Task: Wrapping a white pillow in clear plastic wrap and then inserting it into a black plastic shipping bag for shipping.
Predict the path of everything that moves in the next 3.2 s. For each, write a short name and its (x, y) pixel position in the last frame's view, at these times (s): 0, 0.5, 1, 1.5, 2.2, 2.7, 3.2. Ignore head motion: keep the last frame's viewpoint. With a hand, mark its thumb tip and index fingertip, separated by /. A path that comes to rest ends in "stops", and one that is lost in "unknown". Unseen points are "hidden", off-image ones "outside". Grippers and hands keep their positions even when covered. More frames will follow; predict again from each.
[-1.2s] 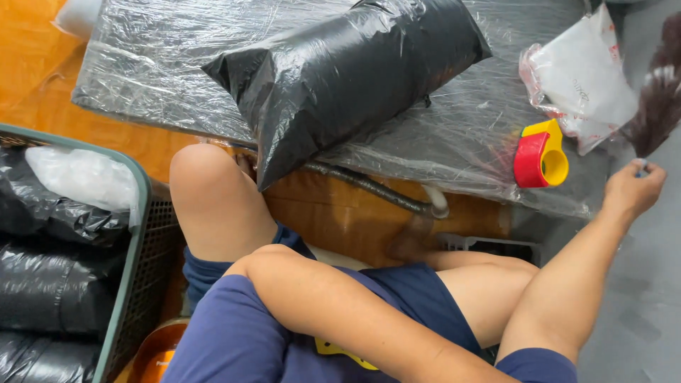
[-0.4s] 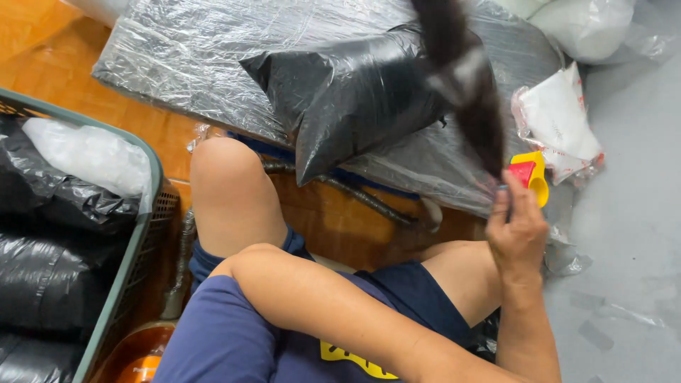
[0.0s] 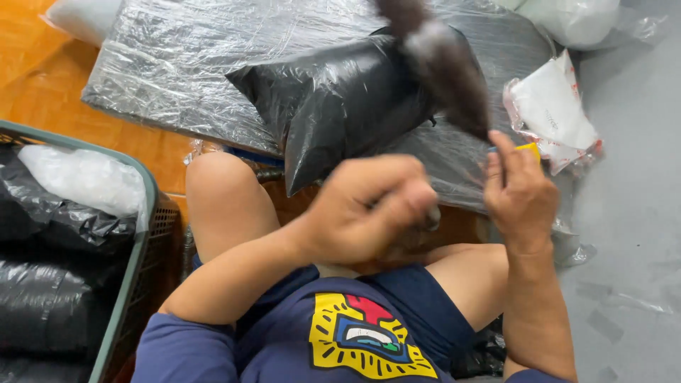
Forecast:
filled black plastic shipping bag: (346, 101) (346, 101) (358, 96) (367, 102) (349, 53) (319, 13) (294, 8)
brown feather duster with blue handle: (442, 64) (507, 44) (517, 24) (523, 25) (375, 49) (365, 61) (503, 86)
left hand: (418, 196)/(411, 215) (271, 86)/(251, 96) (264, 153)/(252, 65) (286, 134)/(297, 52) (291, 72)/(286, 48) (310, 8)/outside (335, 40)/outside
right hand: (495, 157)/(496, 135) (509, 109)/(506, 119) (495, 78)/(478, 91) (507, 71)/(489, 81) (417, 141)/(424, 139) (419, 141)/(425, 141) (486, 139)/(506, 136)

